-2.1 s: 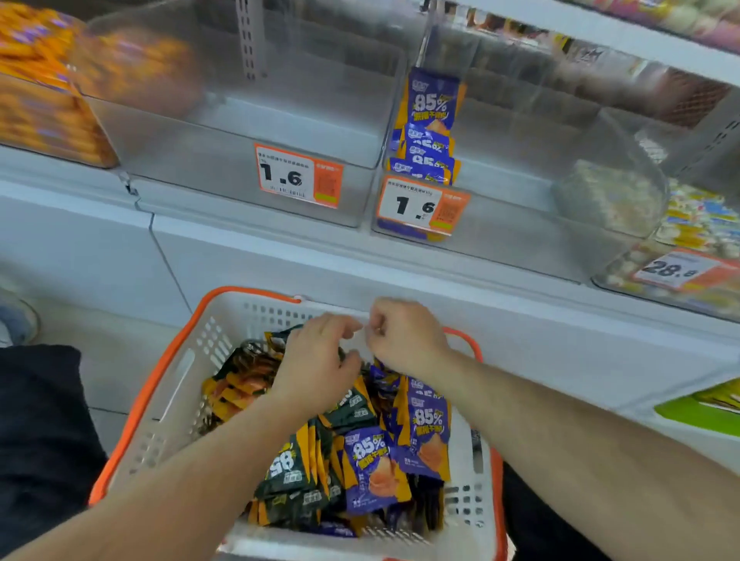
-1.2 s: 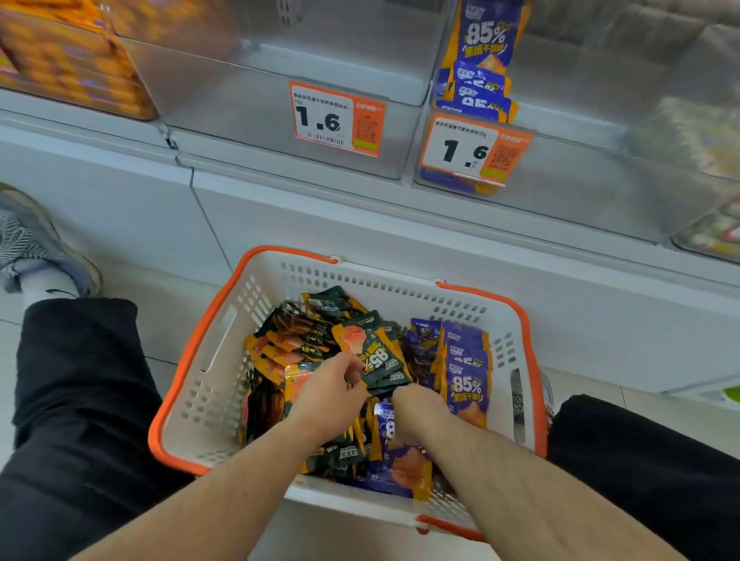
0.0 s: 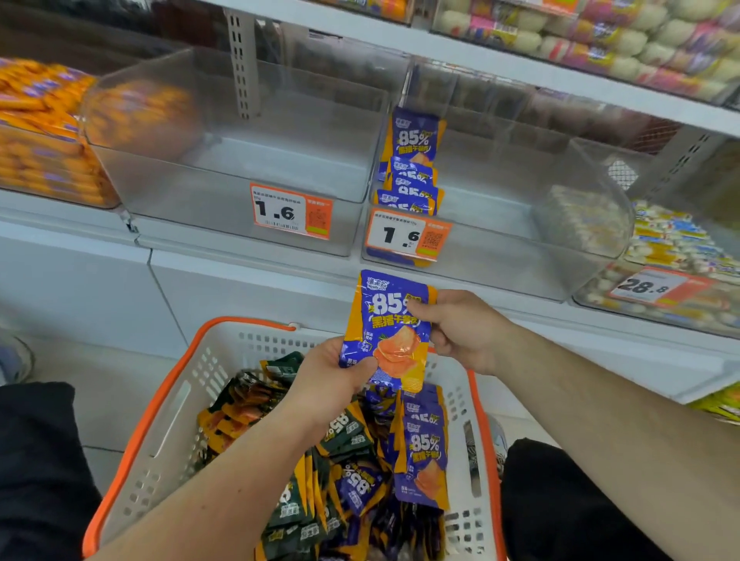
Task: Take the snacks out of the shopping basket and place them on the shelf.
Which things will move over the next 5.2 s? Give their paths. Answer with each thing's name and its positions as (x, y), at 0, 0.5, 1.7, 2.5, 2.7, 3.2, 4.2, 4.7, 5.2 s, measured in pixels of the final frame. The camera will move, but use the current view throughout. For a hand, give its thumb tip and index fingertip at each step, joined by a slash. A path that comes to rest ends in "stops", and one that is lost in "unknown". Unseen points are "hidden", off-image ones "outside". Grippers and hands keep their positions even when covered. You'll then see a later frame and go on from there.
purple and yellow snack packet: (390, 330) (456, 155) (406, 217) (408, 183) (410, 184) (428, 157) (416, 166) stops
bunch of purple snack packets: (408, 187) (408, 187) (408, 187) (426, 159) (424, 161) (439, 140) (437, 154) stops
left hand: (374, 360)/(382, 352) (390, 202)/(359, 160) (409, 183)/(382, 134) (412, 175)/(401, 163) (400, 189)/(400, 163) (420, 166)/(434, 87) (397, 177)/(427, 128) (397, 183)/(414, 150) (396, 186)/(417, 147)
right hand: (404, 308)/(407, 313) (473, 150)/(483, 154) (396, 228)/(407, 226) (400, 194)/(411, 185) (396, 189)/(401, 186) (408, 172)/(421, 142) (403, 197)/(421, 156) (442, 189)/(430, 166) (442, 167)/(435, 162)

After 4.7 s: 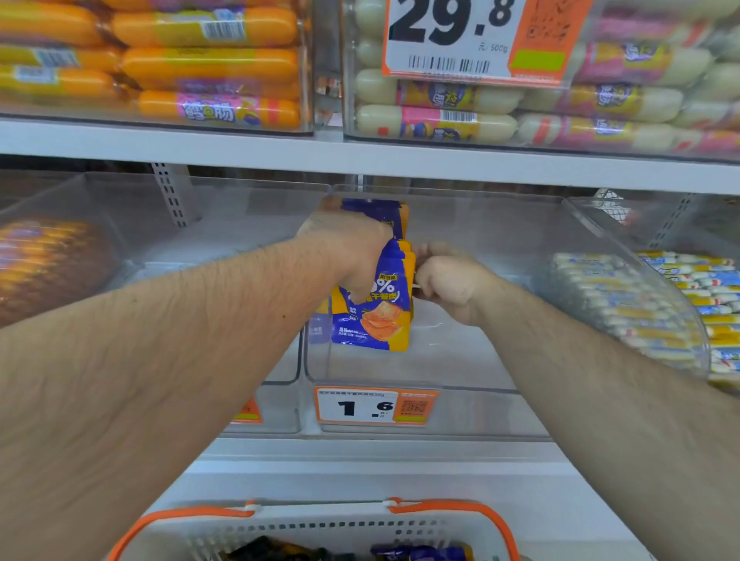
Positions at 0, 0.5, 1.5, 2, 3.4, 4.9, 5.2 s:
purple and yellow snack packet: (375, 297) (377, 300) (387, 256) (375, 265) (375, 271) (369, 273) (369, 273)
bunch of purple snack packets: (404, 257) (404, 256) (412, 226) (401, 227) (401, 233) (368, 224) (368, 224)
left hand: (359, 298)/(373, 249) (358, 301)/(378, 244) (371, 276)/(388, 232) (362, 265)/(383, 213) (384, 273)/(381, 232) unknown
right hand: (420, 291)/(399, 266) (414, 262)/(403, 263) (386, 280)/(397, 264) (359, 286)/(379, 274) (402, 280)/(392, 268) unknown

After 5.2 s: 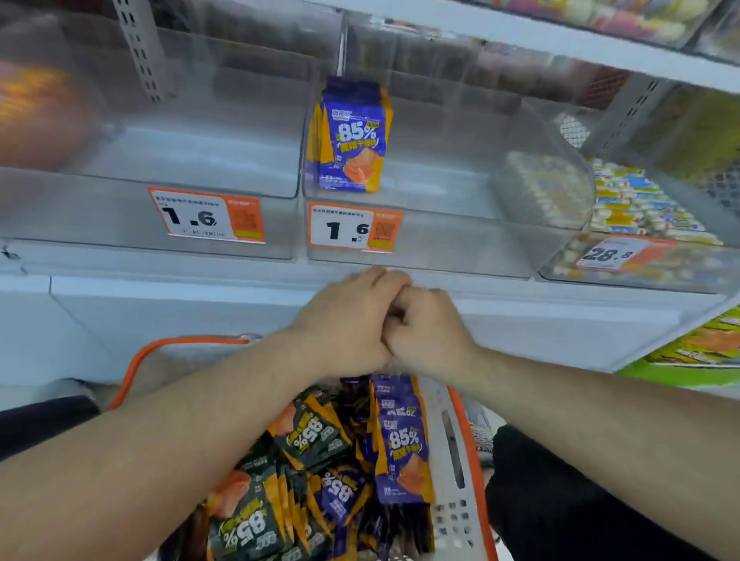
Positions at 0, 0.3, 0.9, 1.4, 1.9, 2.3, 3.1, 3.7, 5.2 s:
purple and yellow snack packet: (402, 456) (401, 457) (394, 433) (412, 345) (410, 263) (418, 140) (351, 145) (335, 133) (335, 133)
purple and yellow snack packet: hidden hidden hidden (400, 426) (400, 426) (400, 426) (400, 426) (400, 426) (403, 281)
left hand: (386, 329)/(402, 273) (361, 387)/(372, 349) (364, 408)/(369, 371) (389, 358)/(395, 343) (392, 311)/(394, 292) (341, 134)/(309, 111) (307, 175)/(292, 183) (370, 313)/(377, 300) (383, 280)/(397, 259)
right hand: (388, 316)/(375, 319) (389, 462)/(389, 416) (390, 433)/(395, 414) (418, 310)/(403, 326) (423, 249)/(422, 248) (440, 120)/(457, 124) (363, 143)/(381, 144) (398, 248)/(401, 254) (399, 264)/(392, 249)

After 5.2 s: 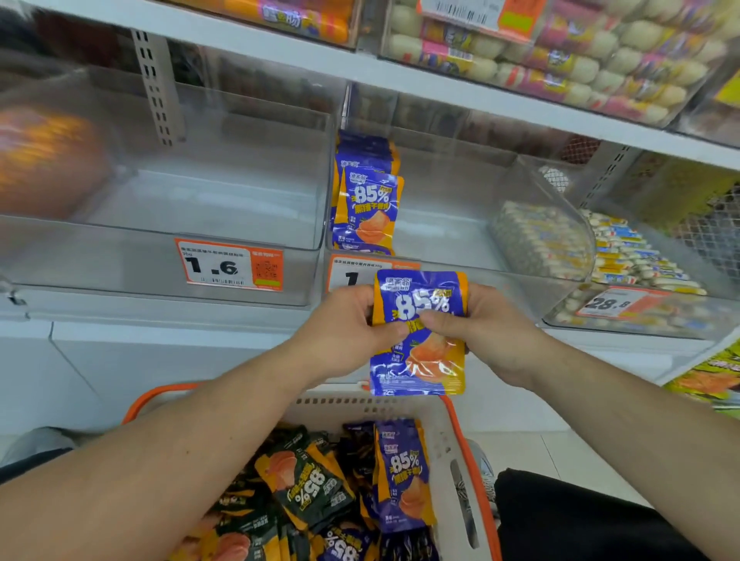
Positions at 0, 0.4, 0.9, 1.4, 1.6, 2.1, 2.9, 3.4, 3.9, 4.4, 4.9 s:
purple and yellow snack packet: (419, 332) (417, 211) (367, 260) (365, 220) stops
purple and yellow snack packet: (402, 480) (402, 480) (402, 480) (402, 480) (402, 480) (397, 480) (406, 351) (409, 203) (370, 252) stops
left hand: (401, 332)/(415, 312) (340, 224)/(320, 198) (342, 239)/(320, 213) (389, 358)/(390, 343) (367, 424)/(372, 406) (369, 440)/(372, 431) (387, 365)/(399, 346) (345, 241)/(339, 206) (338, 291)/(338, 225) (373, 400)/(392, 377) (362, 429)/(377, 404)
right hand: (419, 318)/(410, 303) (420, 193)/(422, 201) (367, 269)/(387, 270) (400, 303)/(408, 312) (390, 400)/(391, 400) (403, 485)/(396, 434) (418, 321)/(430, 324) (428, 184)/(453, 194) (379, 251)/(387, 252) (402, 307)/(396, 309) (396, 478)/(394, 420)

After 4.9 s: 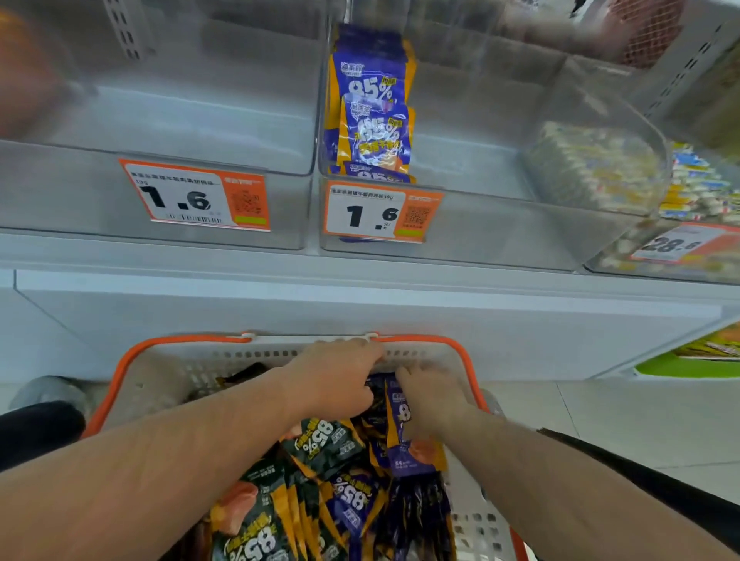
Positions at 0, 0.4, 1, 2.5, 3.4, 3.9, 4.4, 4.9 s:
purple and yellow snack packet: (410, 428) (409, 432) (449, 264) (362, 166) stops
purple and yellow snack packet: hidden hidden (412, 437) (412, 437) (409, 426) (424, 348) (430, 245) (422, 117)
left hand: (370, 384)/(387, 358) (361, 403)/(373, 355) (411, 288)/(414, 236) (394, 320)/(401, 290) (375, 391)/(379, 370) (398, 389)/(391, 379) (391, 297)/(385, 300) (330, 144)/(319, 122)
right hand: (407, 428)/(405, 371) (415, 415)/(423, 409) (483, 237)/(457, 242) (447, 124)/(442, 135) (409, 389)/(404, 381) (437, 292)/(437, 301) (470, 186)/(484, 205) (440, 106)/(445, 102)

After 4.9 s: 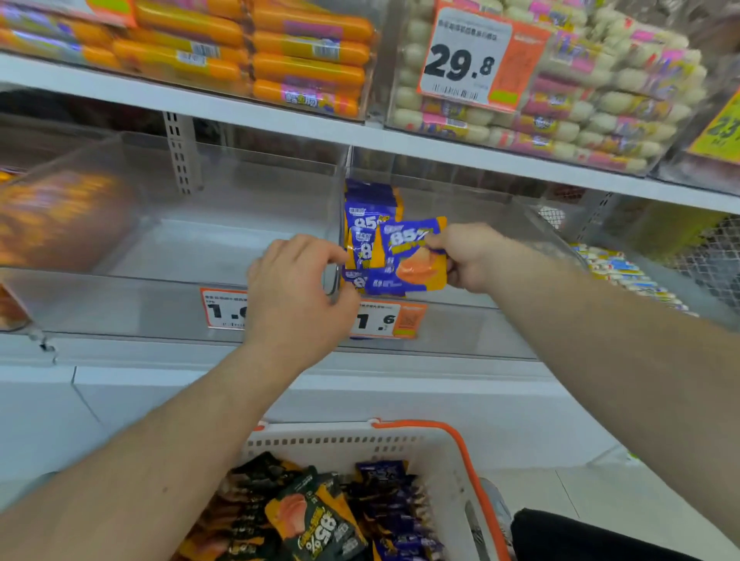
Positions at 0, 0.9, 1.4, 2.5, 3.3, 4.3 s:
purple and yellow snack packet: (409, 256) (373, 281) (378, 265) (398, 237) (381, 266) (383, 248)
left hand: (349, 280)/(341, 264) (342, 289)/(331, 263) (343, 289)/(332, 266) (386, 244)/(381, 190) (363, 257)/(375, 234) (354, 219)/(363, 223)
right hand: (422, 242)/(425, 240) (359, 291)/(363, 289) (363, 271)/(367, 269) (372, 259)/(381, 221) (378, 300)/(371, 276) (379, 255)/(377, 246)

